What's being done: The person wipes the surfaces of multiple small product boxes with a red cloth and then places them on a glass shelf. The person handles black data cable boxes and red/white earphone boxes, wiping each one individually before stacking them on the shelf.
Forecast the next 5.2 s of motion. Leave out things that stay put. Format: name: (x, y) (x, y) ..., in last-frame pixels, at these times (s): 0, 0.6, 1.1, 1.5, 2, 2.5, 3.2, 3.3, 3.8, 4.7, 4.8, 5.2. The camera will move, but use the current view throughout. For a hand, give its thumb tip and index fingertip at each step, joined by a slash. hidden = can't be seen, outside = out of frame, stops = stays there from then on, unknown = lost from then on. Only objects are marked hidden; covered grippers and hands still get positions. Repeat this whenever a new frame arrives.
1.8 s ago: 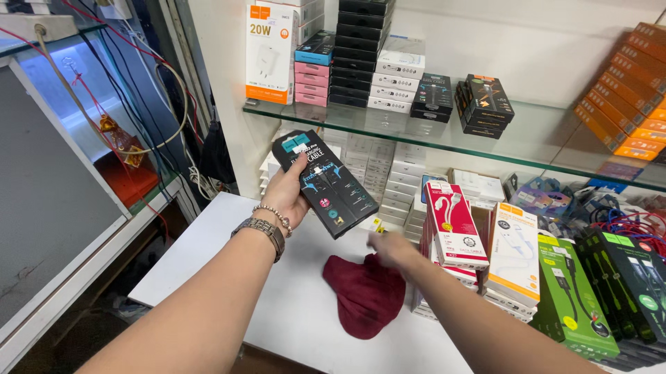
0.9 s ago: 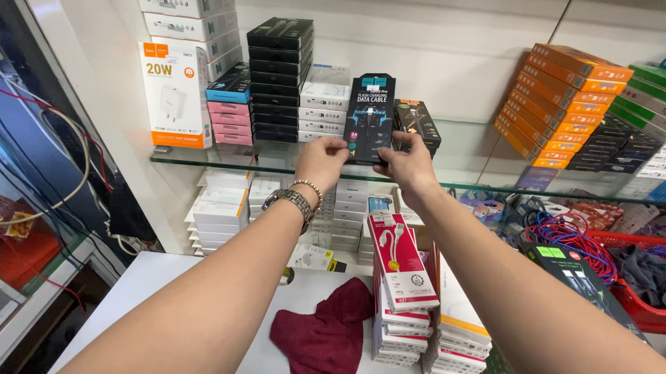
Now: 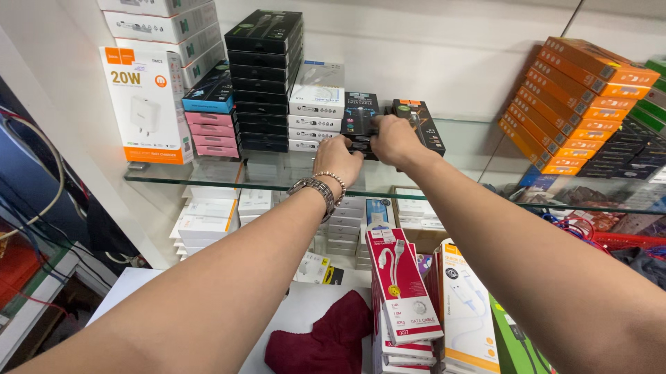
stack of black and orange cable boxes: (420, 125) (409, 135) (376, 97) (364, 99) stops
dark red cloth: (325, 339) (325, 339) (325, 339) (325, 339) (325, 339) (325, 339) (325, 339) (325, 339) (330, 329) (345, 239) (342, 233) (352, 257)
red and white cable box: (402, 284) (402, 284) (402, 284) (402, 284) (402, 284) (402, 284) (391, 280) (381, 276) (253, 305) (277, 343) (273, 342) (281, 319)
left hand: (359, 154)/(349, 147) (406, 146)/(400, 164) (367, 105)/(363, 123) (351, 123)/(346, 128) (354, 111)/(357, 126) (389, 192)/(397, 216) (381, 262)/(373, 268) (370, 246)/(368, 252) (242, 255)/(272, 264) (312, 315)/(314, 304) (309, 314)/(315, 302) (287, 284)/(291, 279)
right hand: (381, 143)/(377, 134) (424, 148)/(418, 161) (392, 106)/(388, 122) (379, 109)/(376, 121) (396, 100)/(393, 113) (426, 190)/(421, 191) (408, 283)/(417, 279) (404, 273)/(404, 267) outside/(311, 347) (326, 234)/(314, 240) (329, 237)/(315, 242) (350, 261)/(352, 249)

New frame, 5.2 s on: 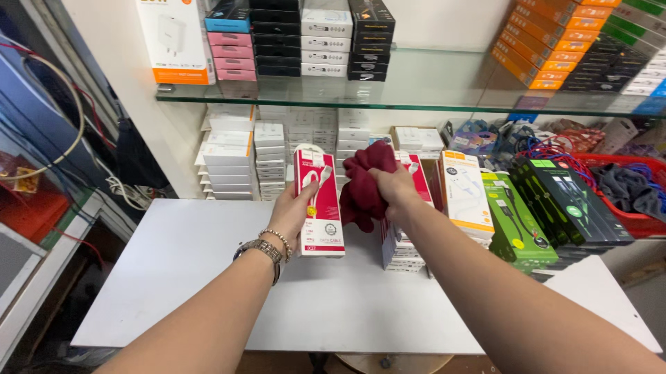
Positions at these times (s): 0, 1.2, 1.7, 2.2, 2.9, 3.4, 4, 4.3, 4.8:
dark red cloth: (365, 185) (360, 177) (352, 234) (352, 263) stops
red and white cable box: (318, 202) (330, 192) (316, 167) (386, 137) (446, 68) (442, 68) (408, 50) (402, 61) (403, 62)
left hand: (317, 185)/(318, 187) (326, 181)/(323, 176) (316, 169)/(308, 155) (372, 145)/(371, 129) (420, 109)/(411, 97) (419, 103)/(408, 96) (413, 85)/(411, 76) (411, 91)/(405, 81) (399, 82)/(395, 78)
right hand: (369, 169)/(369, 162) (362, 160)/(366, 152) (345, 235)/(361, 207) (380, 179)/(381, 164) (452, 114)/(452, 95) (447, 107)/(447, 92) (408, 74)/(403, 74) (405, 77)/(405, 77) (405, 78)/(409, 73)

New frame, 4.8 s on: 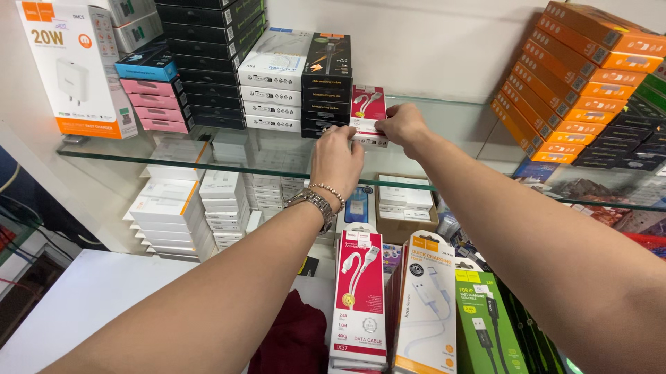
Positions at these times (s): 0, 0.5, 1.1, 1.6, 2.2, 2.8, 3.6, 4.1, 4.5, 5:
dark red cloth: (292, 336) (292, 336) (292, 336) (292, 336) (259, 257) (282, 224) (262, 300) (289, 334) (288, 342) (288, 342)
red and white cable box: (367, 112) (362, 137) stops
red and white cable box: (359, 295) (359, 295) (355, 282) (231, 274) (214, 312) (214, 283) (182, 248) (204, 258) (312, 199) (371, 111)
left hand: (356, 141)/(353, 133) (322, 164)/(326, 161) (341, 248)/(323, 254) (221, 240)/(247, 234) (217, 244)/(252, 252) (244, 249)/(262, 221) (155, 192)/(194, 202) (178, 212)/(173, 214) (312, 156)/(296, 139) (357, 141)/(352, 132)
right hand: (377, 125)/(384, 118) (364, 143)/(364, 154) (374, 260)/(374, 274) (288, 298)/(309, 261) (243, 245)/(254, 223) (255, 217)/(277, 193) (208, 303)/(248, 265) (269, 361)/(274, 324) (337, 250)/(334, 239) (383, 126)/(387, 123)

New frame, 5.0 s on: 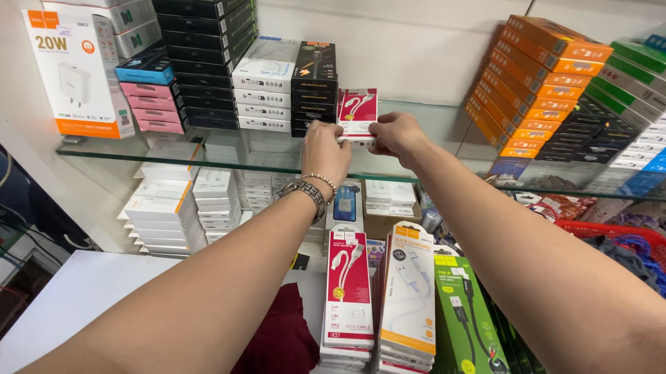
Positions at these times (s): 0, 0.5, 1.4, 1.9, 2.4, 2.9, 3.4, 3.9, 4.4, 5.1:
dark red cloth: (283, 335) (283, 335) (283, 335) (281, 342) (285, 285) (345, 262) (310, 224) (317, 255) (309, 228) (270, 260)
red and white cable box: (348, 288) (348, 288) (348, 288) (348, 288) (348, 288) (347, 319) (283, 325) (218, 297) (214, 300) (233, 262)
left hand: (345, 140)/(340, 132) (339, 134)/(333, 123) (315, 146)/(316, 142) (266, 251)/(263, 262) (225, 236)/(231, 241) (324, 234)/(335, 246) (284, 211)/(319, 218) (273, 242)/(278, 230) (281, 250)/(289, 231) (227, 235)/(230, 237)
right hand: (369, 127)/(372, 124) (351, 126)/(365, 111) (355, 141)/(367, 130) (260, 323)/(280, 276) (267, 301)/(290, 264) (334, 258)/(361, 234) (283, 225)/(313, 201) (304, 221)/(319, 213) (294, 199)/(303, 185) (228, 276)/(264, 239)

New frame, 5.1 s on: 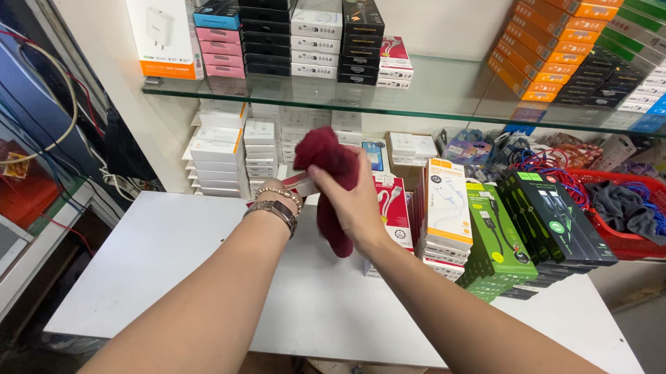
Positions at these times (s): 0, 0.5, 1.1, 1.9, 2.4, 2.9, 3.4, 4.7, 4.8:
dark red cloth: (330, 182) (331, 174) (317, 222) (326, 265) (326, 265) (326, 265) (326, 265) (334, 278) (329, 265)
red and white cable box: (297, 186) (322, 181) (260, 193) (360, 140) (410, 69) (399, 46) stops
red and white cable box: (391, 211) (391, 211) (391, 211) (391, 211) (391, 211) (391, 211) (391, 211) (289, 203) (275, 211)
left hand: (282, 172)/(282, 177) (306, 126)/(324, 131) (216, 184)/(242, 203) (351, 131)/(353, 118) (389, 101)/(384, 95) (383, 71)/(378, 72) (392, 73)/(390, 86) (293, 180)/(294, 183) (270, 179)/(279, 185)
right hand: (319, 169)/(338, 150) (325, 131)/(326, 126) (314, 216)/(324, 199) (362, 198)/(355, 181) (414, 102)/(411, 96) (399, 76)/(406, 56) (416, 78)/(425, 63) (318, 264)/(328, 219) (330, 309)/(321, 268)

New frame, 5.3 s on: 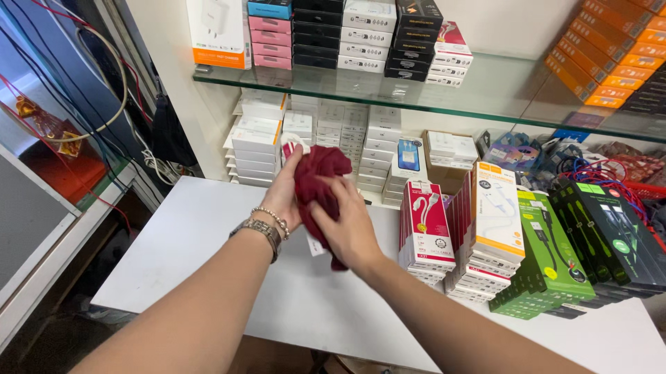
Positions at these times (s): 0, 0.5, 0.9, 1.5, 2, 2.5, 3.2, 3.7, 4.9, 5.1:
dark red cloth: (322, 192) (345, 190) (352, 207) (340, 211) (347, 267) stops
red and white cable box: (304, 195) (330, 176) (321, 176) (319, 199) (321, 209) (417, 123) (459, 34) (457, 29) (451, 34) (451, 34)
red and white cable box: (428, 221) (428, 221) (428, 221) (428, 221) (428, 221) (428, 221) (428, 221) (428, 221) (429, 225) (399, 205)
left hand: (296, 150)/(322, 157) (334, 183)/(339, 171) (327, 139)/(326, 138) (302, 198)/(310, 196) (320, 186)/(311, 185) (398, 167)/(388, 154) (447, 56)/(436, 48) (436, 60)/(432, 62) (410, 197)/(406, 208) (393, 175)/(387, 182)
right hand: (314, 208)/(320, 180) (351, 151)/(361, 144) (348, 168)/(345, 157) (340, 184)/(348, 168) (362, 218)/(359, 229) (419, 172)/(415, 154) (467, 51)/(466, 51) (457, 64)/(464, 42) (422, 188)/(438, 188) (413, 181)/(422, 173)

